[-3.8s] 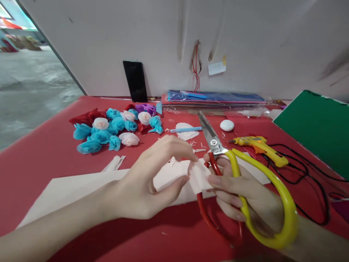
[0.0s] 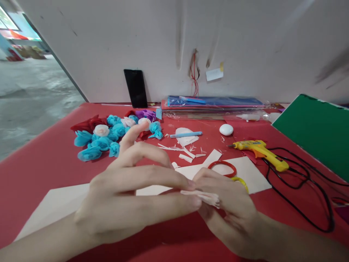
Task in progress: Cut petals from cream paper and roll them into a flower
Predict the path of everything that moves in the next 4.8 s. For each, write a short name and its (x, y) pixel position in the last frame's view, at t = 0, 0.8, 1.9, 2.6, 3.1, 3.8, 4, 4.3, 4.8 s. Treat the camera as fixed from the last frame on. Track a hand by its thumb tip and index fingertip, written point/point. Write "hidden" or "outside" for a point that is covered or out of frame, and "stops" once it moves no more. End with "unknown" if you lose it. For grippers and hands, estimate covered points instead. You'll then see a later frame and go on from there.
folded cream paper petal: (203, 197) (192, 190) (200, 183) (194, 176) (196, 155) (192, 195) (190, 196) stops
right hand: (197, 201)/(194, 222) (195, 200)/(202, 217) (208, 183)/(230, 208) (202, 169)/(203, 172) (206, 151)/(206, 155) (193, 187)/(186, 189) (193, 189)/(182, 188) (193, 189)/(192, 194) (191, 186)/(190, 190)

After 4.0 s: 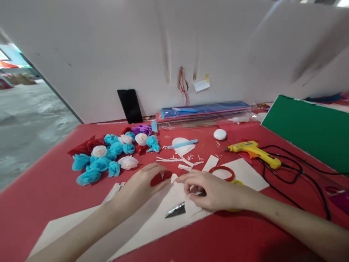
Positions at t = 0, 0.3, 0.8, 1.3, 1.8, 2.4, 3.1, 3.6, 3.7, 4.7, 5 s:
folded cream paper petal: (193, 206) (192, 206) (191, 205) (192, 206) (193, 206) (196, 201) (167, 174) (169, 180) stops
light blue pen: (183, 144) (183, 144) (183, 144) (183, 144) (183, 144) (183, 144) (183, 144) (183, 144) (183, 144) (182, 142) (190, 135)
small cream paper scrap: (173, 178) (173, 177) (174, 174) (174, 173) (174, 165) (172, 161) (172, 161) (172, 161) (172, 161) (172, 161) hidden
left hand: (166, 179)/(168, 176) (167, 176)/(169, 181) (165, 172)/(173, 173) (169, 175)/(174, 178) (167, 166)/(175, 169) (157, 174)/(165, 175) (155, 191)/(166, 191) (155, 192)/(165, 191) (156, 193)/(166, 194) (157, 191)/(167, 193) (173, 158)/(180, 160)
right hand: (195, 198)/(184, 199) (195, 198)/(194, 204) (192, 195)/(192, 200) (194, 197)/(191, 201) (194, 196)/(192, 201) (196, 190)/(192, 196) (164, 168)/(166, 170) (164, 177)/(167, 178) (165, 176)/(168, 177) (184, 142)/(183, 140) (188, 136)/(188, 133)

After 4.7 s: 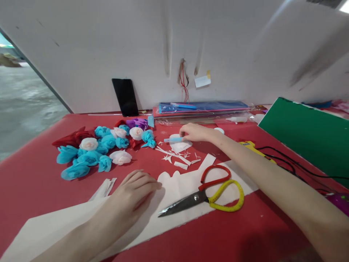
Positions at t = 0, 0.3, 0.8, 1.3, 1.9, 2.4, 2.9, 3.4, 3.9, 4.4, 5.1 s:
light blue pen: (179, 139) (187, 132) stops
cream paper petal: hidden hidden hidden (180, 139) (184, 136) (178, 172) (186, 165) (188, 163) (193, 174) (196, 179) (194, 177)
left hand: (151, 190)/(161, 192) (169, 155)/(176, 158) (176, 152)/(180, 150) (176, 151)/(180, 150) (174, 148)/(178, 147) (176, 146)/(180, 149) (174, 161)/(176, 162) (175, 175)/(176, 175) (172, 175)/(178, 177) stops
right hand: (181, 139)/(180, 136) (185, 133)/(185, 130) (180, 141)/(179, 138) (179, 141)/(179, 140) (182, 130)/(182, 130) (177, 171)/(174, 171) (187, 164)/(184, 164) (189, 162)/(186, 163) (196, 172)/(194, 174) (202, 177)/(196, 179) (197, 174)/(194, 175)

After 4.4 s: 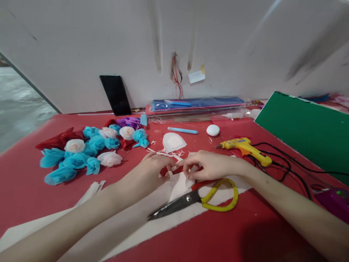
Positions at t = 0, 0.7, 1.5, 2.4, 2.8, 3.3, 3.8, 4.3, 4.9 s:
cream paper petal: (188, 179) (185, 177) (181, 179) (178, 163) (179, 163) (180, 168) (179, 169) (179, 168) (178, 161)
left hand: (164, 174)/(173, 176) (166, 176)/(171, 179) (164, 176)/(175, 177) (177, 160)/(176, 157) (180, 161)/(181, 161) (179, 165)/(183, 165) (177, 164)/(184, 164) (179, 163)/(184, 160) (178, 160)/(173, 169)
right hand: (194, 177)/(188, 179) (189, 174)/(186, 175) (185, 177)/(184, 178) (181, 162)/(180, 162) (184, 164)/(179, 159) (183, 169)/(174, 160) (183, 169)/(173, 158) (181, 171)/(173, 154) (176, 160)/(176, 158)

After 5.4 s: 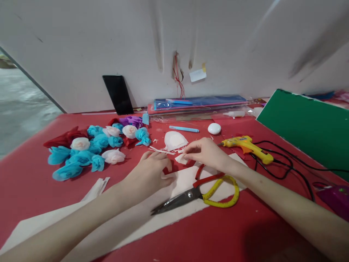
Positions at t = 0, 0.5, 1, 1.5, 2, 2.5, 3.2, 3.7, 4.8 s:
cream paper petal: (182, 159) (176, 167) (182, 166) (176, 139) (174, 140) hidden hidden hidden hidden
cream paper petal: hidden hidden hidden hidden (172, 138) (176, 138) (158, 154) (147, 162) (137, 158)
left hand: (174, 173)/(170, 174) (170, 175)/(172, 176) (174, 171)/(170, 174) (175, 173)/(170, 173) (176, 172)/(170, 175) (175, 172)/(170, 175) (152, 155)/(153, 150) (140, 167)/(141, 168) (128, 156)/(127, 163)
right hand: (182, 158)/(183, 161) (173, 167)/(176, 168) (177, 170)/(179, 169) (172, 141)/(171, 138) (171, 140)/(169, 137) (173, 140)/(172, 137) (155, 152)/(155, 153) (147, 161)/(146, 162) (139, 155)/(139, 156)

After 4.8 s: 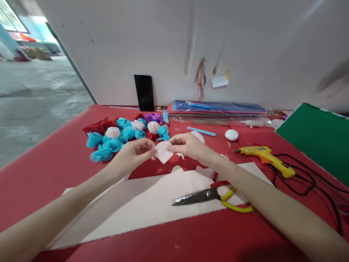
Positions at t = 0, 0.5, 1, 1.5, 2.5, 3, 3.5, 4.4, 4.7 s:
cream paper petal: (164, 152) (161, 162) (161, 168) (163, 173) (183, 173) (190, 172) (184, 171) (172, 171) (177, 170)
left hand: (159, 149)/(155, 155) (150, 178)/(148, 179) (148, 180)/(150, 185) (154, 186)/(164, 188) (175, 185)/(188, 179) (186, 180)/(195, 177) (171, 173)/(180, 165) (163, 188)/(178, 186) (169, 186)/(180, 182)
right hand: (166, 149)/(165, 151) (159, 155)/(161, 158) (158, 164)/(161, 165) (170, 158)/(167, 158) (204, 174)/(195, 174) (210, 171)/(200, 173) (210, 171)/(199, 173) (209, 172)/(199, 174) (206, 172)/(200, 176)

